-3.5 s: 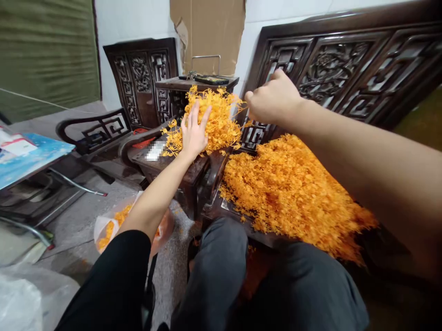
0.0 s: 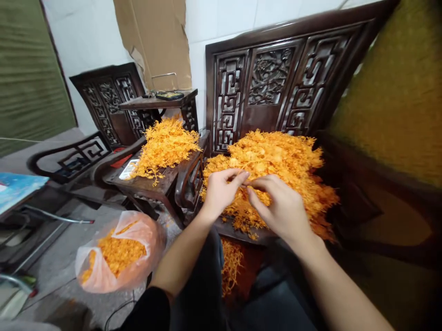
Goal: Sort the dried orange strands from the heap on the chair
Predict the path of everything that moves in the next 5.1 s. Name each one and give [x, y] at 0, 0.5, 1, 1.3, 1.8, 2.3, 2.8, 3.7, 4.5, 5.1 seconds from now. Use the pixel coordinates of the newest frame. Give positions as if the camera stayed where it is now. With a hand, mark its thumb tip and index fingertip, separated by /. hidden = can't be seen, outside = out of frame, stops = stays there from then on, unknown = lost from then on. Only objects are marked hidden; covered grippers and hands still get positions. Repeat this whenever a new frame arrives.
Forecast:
branched orange sprig: [245, 179] [234, 190] [232, 238] [239, 220] [242, 212] [239, 212] [229, 226] [215, 223] [229, 229] [223, 229]
left hand: [253, 174]/[252, 180] [234, 181]/[236, 194] [229, 189]/[229, 205] [235, 189]/[237, 187] [241, 189]/[233, 194] [245, 194]/[231, 199] [247, 209]/[234, 209] [235, 201]/[226, 209] [245, 201]/[240, 212] [244, 209]/[234, 217]
right hand: [250, 189]/[251, 182] [239, 166]/[238, 170] [303, 148]/[287, 150] [259, 169]/[256, 174] [261, 168]/[247, 170] [281, 165]/[268, 179] [281, 166]/[269, 168] [264, 174]/[265, 182] [272, 170]/[263, 177] [261, 177]/[254, 180]

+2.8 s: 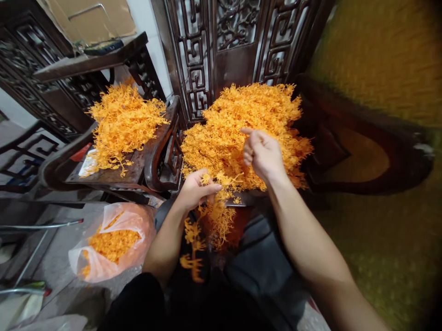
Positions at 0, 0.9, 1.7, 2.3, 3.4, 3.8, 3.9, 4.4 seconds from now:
branched orange sprig: [206, 204] [192, 203] [207, 206] [202, 207] [201, 218] [204, 213] [203, 211] [196, 210]
left hand: [221, 183]/[209, 186] [210, 176]/[203, 186] [219, 175]/[217, 186] [220, 182]/[213, 192] [233, 206]/[231, 212] [229, 192]/[226, 203] [225, 181]/[221, 195] [202, 165]/[208, 176]
right hand: [252, 126]/[242, 131] [236, 139]/[239, 148] [244, 133]/[236, 143] [233, 144]/[228, 149] [289, 65]/[269, 94] [290, 90]/[289, 85] [241, 138]/[239, 134] [232, 202]/[231, 200]

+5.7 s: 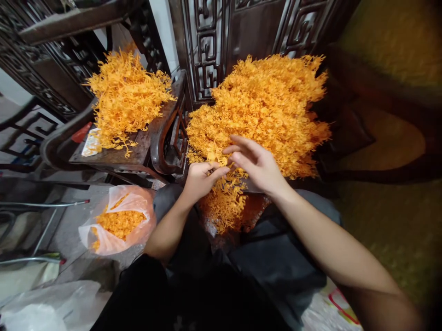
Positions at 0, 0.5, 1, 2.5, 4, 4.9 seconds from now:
branched orange sprig: [224, 179] [224, 187] [233, 185] [224, 170] [218, 206] [222, 203]
left hand: [231, 169]/[226, 178] [231, 165]/[227, 174] [234, 163]/[231, 158] [229, 166]/[222, 179] [234, 209]/[215, 215] [242, 194]/[233, 204]
right hand: [230, 157]/[227, 139] [244, 138]/[247, 138] [228, 147]/[227, 153] [241, 138]/[242, 150] [240, 149]/[235, 151] [240, 108]/[241, 107]

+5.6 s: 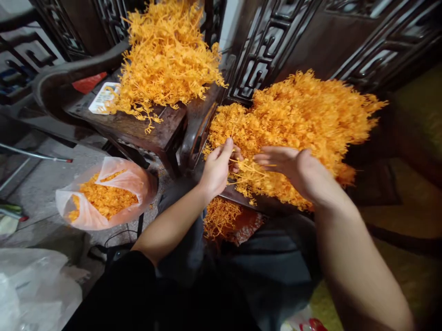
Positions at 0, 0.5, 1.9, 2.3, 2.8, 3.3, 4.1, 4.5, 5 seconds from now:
branched orange sprig: [242, 168] [268, 171] [305, 184] [279, 175] [273, 192] [277, 179] [283, 175] [282, 176] [266, 183]
left hand: [232, 135]/[238, 150] [271, 153]/[258, 170] [270, 248]/[312, 196] [298, 184]/[276, 173] [290, 168]/[274, 170] [289, 171]/[275, 183] [287, 182]/[262, 193] [283, 179]/[253, 188] [269, 185]/[249, 192]
right hand: [289, 153]/[264, 147] [290, 174]/[291, 173] [334, 167]/[322, 166] [292, 180]/[291, 176] [325, 166]/[316, 160] [363, 154]/[339, 158] [342, 159]/[333, 165] [346, 137]/[331, 127] [345, 139]/[329, 146]

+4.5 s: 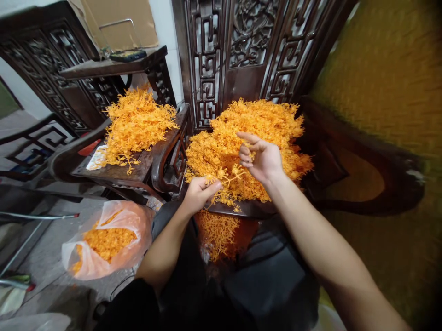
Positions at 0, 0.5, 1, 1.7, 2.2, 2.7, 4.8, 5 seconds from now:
branched orange sprig: [224, 180] [215, 188] [221, 194] [216, 190] [210, 181] [225, 203] [207, 199] [202, 204]
left hand: [221, 182]/[210, 195] [214, 190]/[207, 199] [221, 200]/[214, 207] [224, 197]/[213, 204] [206, 173]/[206, 182] [215, 203]/[217, 210] [215, 181]/[204, 189] [209, 181]/[198, 189]
right hand: [249, 144]/[244, 139] [246, 146]/[252, 151] [239, 154]/[237, 162] [215, 189]/[214, 188] [256, 146]/[256, 151] [209, 184]/[213, 187] unknown

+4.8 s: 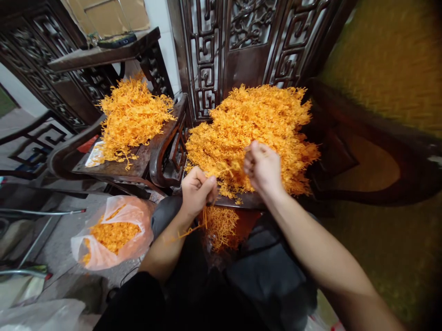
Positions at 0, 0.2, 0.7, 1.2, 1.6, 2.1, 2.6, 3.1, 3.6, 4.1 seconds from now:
branched orange sprig: [206, 195] [202, 200] [196, 214] [192, 214] [201, 207] [205, 198] [201, 191] [190, 184] [194, 186] [192, 188]
handful of small orange tufts: hidden hidden [264, 155] [263, 159] [256, 164] [256, 163] [256, 162] [256, 153] hidden hidden
left hand: [214, 176]/[203, 184] [207, 177]/[197, 184] [217, 191]/[202, 196] [212, 194]/[196, 195] [220, 186]/[210, 184] [221, 180]/[208, 182] [214, 174]/[203, 175] [207, 170]/[205, 170] [214, 175]/[213, 174] [209, 175]/[210, 174]

